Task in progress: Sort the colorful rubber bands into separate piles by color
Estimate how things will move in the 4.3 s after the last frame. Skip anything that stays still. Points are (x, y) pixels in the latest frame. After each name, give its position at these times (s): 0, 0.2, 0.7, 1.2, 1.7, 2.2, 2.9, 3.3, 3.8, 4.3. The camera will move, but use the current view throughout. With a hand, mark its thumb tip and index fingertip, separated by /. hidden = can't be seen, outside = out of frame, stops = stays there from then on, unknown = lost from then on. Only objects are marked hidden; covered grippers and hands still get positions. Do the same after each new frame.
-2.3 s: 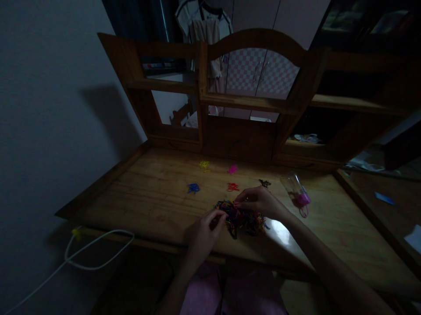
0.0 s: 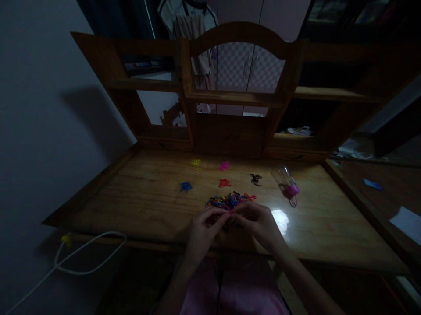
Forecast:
pink rubber band: (230, 213) (230, 212) (233, 166) (226, 164) hidden hidden hidden hidden hidden hidden
pink rubber band: (228, 213) (227, 213) (214, 210) (220, 213) (222, 212) (219, 214) (222, 213) (233, 169) (226, 164) hidden
left hand: (228, 215)/(228, 215) (225, 214)/(225, 214) (212, 209)/(214, 210) (219, 213)/(220, 214) (219, 214)/(220, 214) (217, 217)/(220, 215) (217, 217)/(221, 214) (219, 216)/(223, 214) (219, 217)/(224, 215) (222, 219)/(223, 221)
right hand: (233, 214)/(233, 214) (233, 214)/(232, 212) (235, 168)/(234, 167) (232, 161)/(230, 159) (228, 219)/(223, 211) (226, 221)/(219, 216) (225, 216)/(223, 215) (235, 172)/(235, 173) (229, 164)/(228, 163) (238, 162)/(237, 163)

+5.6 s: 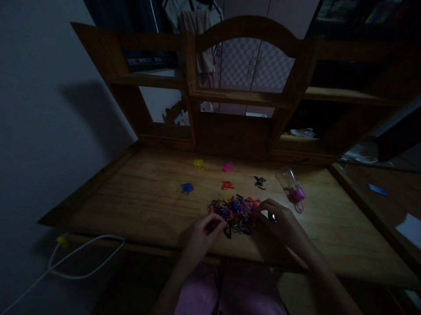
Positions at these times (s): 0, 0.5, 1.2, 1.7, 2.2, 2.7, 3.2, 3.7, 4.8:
yellow rubber band: (256, 211) (259, 208) (199, 161) hidden hidden hidden hidden hidden hidden
black rubber band: hidden hidden hidden hidden hidden hidden hidden (248, 234) (271, 219)
left hand: (225, 223)/(224, 226) (225, 223)/(224, 226) (224, 221)/(223, 224) (223, 221)/(223, 225) (225, 220)/(225, 215) (230, 230)/(230, 223) (229, 231)/(230, 226) (228, 223)/(228, 219) (245, 236)/(248, 230)
right hand: (259, 214)/(256, 214) (265, 211)/(262, 210) (203, 161)/(200, 160) (257, 185)/(255, 183) (279, 214)/(274, 212) (279, 219)/(273, 218) (254, 239)/(250, 237) (254, 237)/(249, 235) (278, 224)/(275, 224)

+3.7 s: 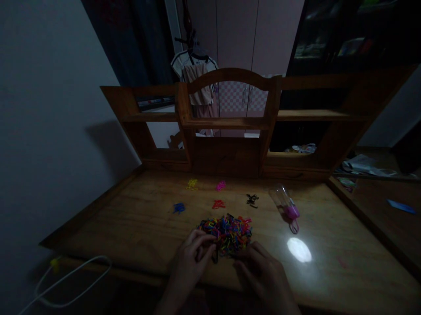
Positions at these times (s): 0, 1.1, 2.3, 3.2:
black rubber band: (235, 257) (258, 240) (251, 199) hidden
left hand: (214, 245)/(215, 241) (231, 260)/(234, 252) (226, 257)/(228, 259) (226, 256)/(229, 249)
right hand: (241, 262)/(236, 259) (264, 245)/(263, 245) (258, 204)/(257, 205) (246, 250)/(240, 248)

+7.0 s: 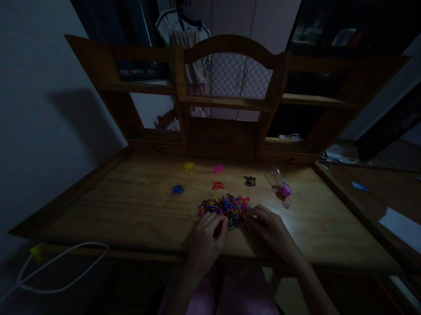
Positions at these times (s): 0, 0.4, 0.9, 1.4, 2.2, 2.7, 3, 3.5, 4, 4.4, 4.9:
red rubber band: hidden hidden (249, 216) (262, 214) (222, 178) hidden hidden hidden hidden hidden hidden
pink rubber band: hidden hidden hidden hidden hidden hidden hidden (246, 201) (248, 200) (249, 203) (236, 177)
left hand: (225, 221)/(229, 225) (226, 222)/(229, 226) (224, 220)/(228, 226) (224, 221)/(228, 225) (224, 221)/(228, 226) (225, 221)/(229, 224) (224, 221)/(228, 223) (223, 220)/(228, 218) (223, 220)/(229, 219) (224, 220)/(229, 219) (220, 219)/(227, 215)
right hand: (253, 220)/(245, 216) (255, 226)/(252, 227) (254, 221)/(249, 222) (268, 212)/(270, 217) (224, 176)/(224, 177) (260, 206)/(257, 204) (255, 200)/(248, 194) (253, 200)/(245, 201) (253, 199)/(246, 195) (254, 202)/(250, 202) (239, 177)/(238, 178)

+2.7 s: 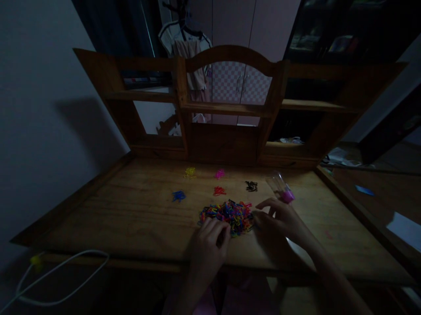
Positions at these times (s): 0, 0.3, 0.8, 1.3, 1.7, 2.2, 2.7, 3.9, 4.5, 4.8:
pink rubber band: hidden hidden (248, 207) (250, 206) (252, 209) (238, 182) (225, 171) hidden hidden hidden
left hand: (227, 229)/(231, 231) (226, 228)/(231, 231) (225, 227)/(231, 225) (225, 228)/(231, 226) (226, 228)/(232, 226) (222, 227)/(229, 222) (223, 227)/(230, 223) (208, 220)/(211, 205) (209, 220)/(212, 206) (216, 216)/(214, 208)
right hand: (262, 213)/(259, 210) (257, 207)/(250, 200) (255, 206)/(247, 207) (255, 205)/(249, 201) (256, 208)/(252, 208) (241, 183)/(240, 183) (229, 170)/(227, 170) (228, 202)/(226, 201) (223, 200)/(222, 202) (219, 200)/(219, 203)

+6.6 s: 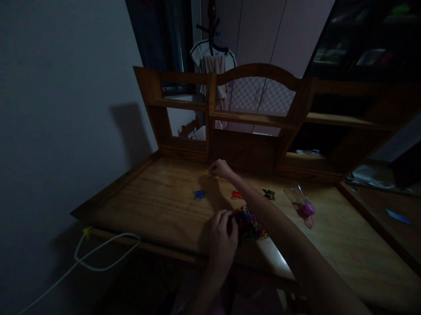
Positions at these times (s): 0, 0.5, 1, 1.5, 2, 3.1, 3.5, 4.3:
blue rubber band: hidden hidden hidden hidden hidden (234, 212) (235, 211) (196, 194)
left hand: (232, 219)/(235, 214) (232, 219)/(235, 214) (231, 219)/(235, 214) (231, 219)/(235, 214) (228, 214)/(231, 212) (231, 215)/(231, 215) (232, 215)/(233, 217) (197, 195)/(195, 194)
right hand: (208, 171)/(210, 172) (209, 171)/(211, 172) (209, 170)/(211, 171) (211, 164)/(213, 166) (260, 182)/(256, 187) (252, 203)/(249, 205) (251, 203)/(249, 207) (250, 204)/(248, 209)

